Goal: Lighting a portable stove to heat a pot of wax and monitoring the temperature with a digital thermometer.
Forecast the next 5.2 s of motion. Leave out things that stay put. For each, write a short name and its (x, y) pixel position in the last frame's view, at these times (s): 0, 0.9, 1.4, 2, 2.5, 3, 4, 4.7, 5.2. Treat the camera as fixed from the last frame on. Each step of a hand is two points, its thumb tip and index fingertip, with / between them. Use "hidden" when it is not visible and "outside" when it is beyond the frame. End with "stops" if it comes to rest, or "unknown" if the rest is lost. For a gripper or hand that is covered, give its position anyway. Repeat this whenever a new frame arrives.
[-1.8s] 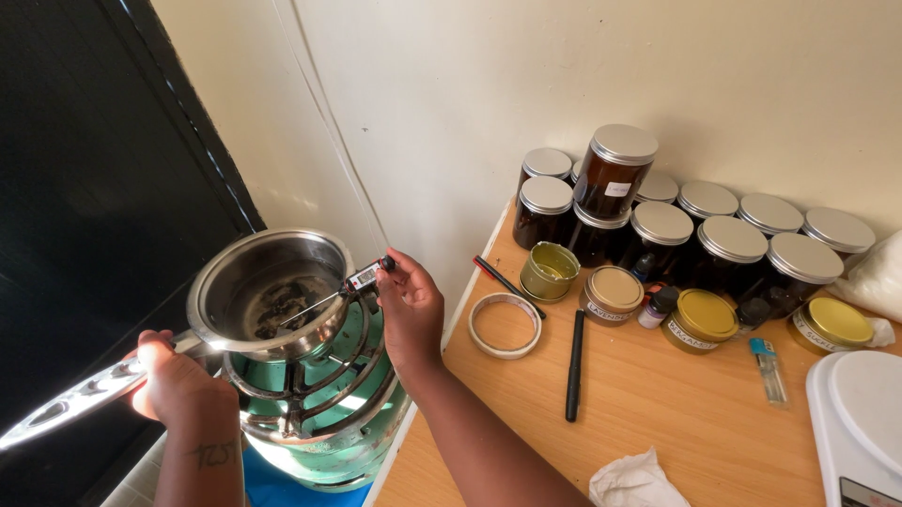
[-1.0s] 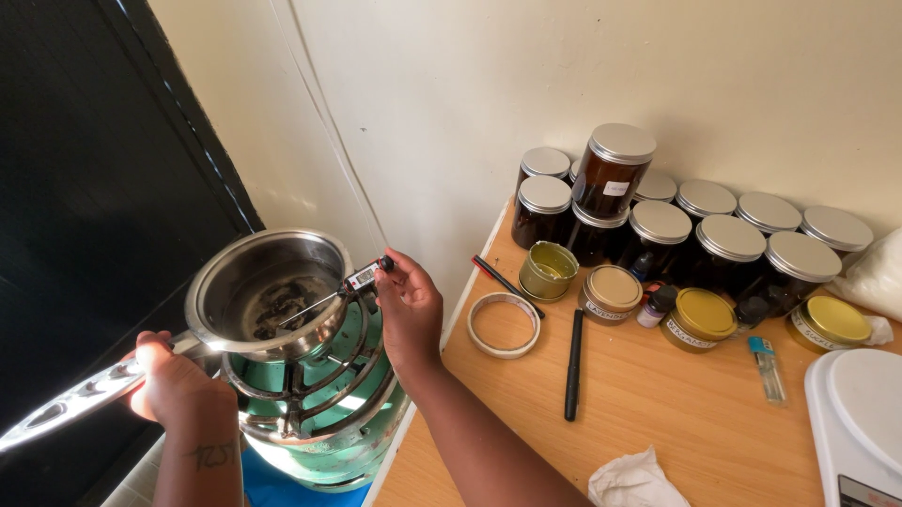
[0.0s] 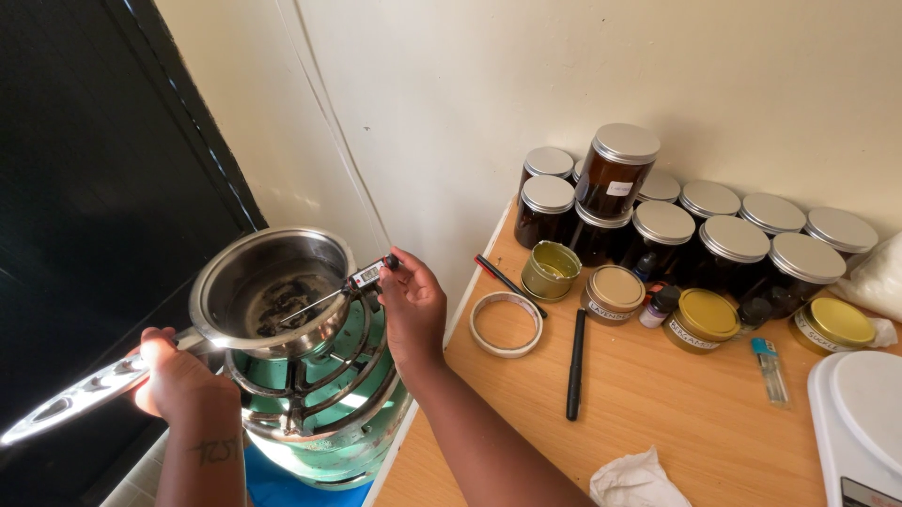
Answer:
digital probe thermometer: (364, 277) (434, 144) (453, 146) (449, 163) (439, 132) (400, 161) (350, 282) stops
right hand: (384, 272)/(392, 250) (541, 145)/(556, 104) (588, 149)/(594, 111) (577, 153)/(597, 92) (567, 152)/(587, 118) (515, 166)/(535, 121) (364, 285)/(372, 260) stops

